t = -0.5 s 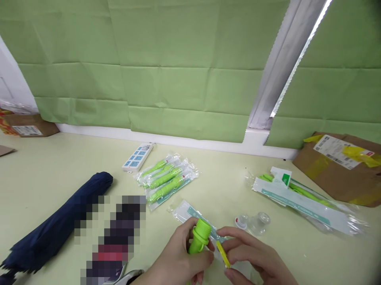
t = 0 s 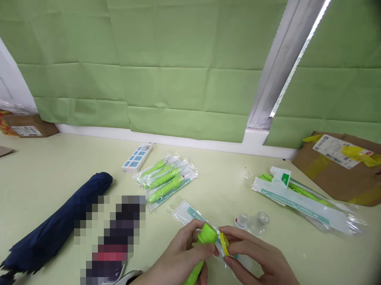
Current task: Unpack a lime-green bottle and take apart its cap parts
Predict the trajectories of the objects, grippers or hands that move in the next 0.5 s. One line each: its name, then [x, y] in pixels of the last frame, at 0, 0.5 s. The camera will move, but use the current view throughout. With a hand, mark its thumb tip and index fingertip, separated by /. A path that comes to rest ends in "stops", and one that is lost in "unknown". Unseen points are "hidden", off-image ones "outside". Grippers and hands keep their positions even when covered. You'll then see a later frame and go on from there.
left hand: [222, 244]/[216, 239] [224, 262]/[218, 240]

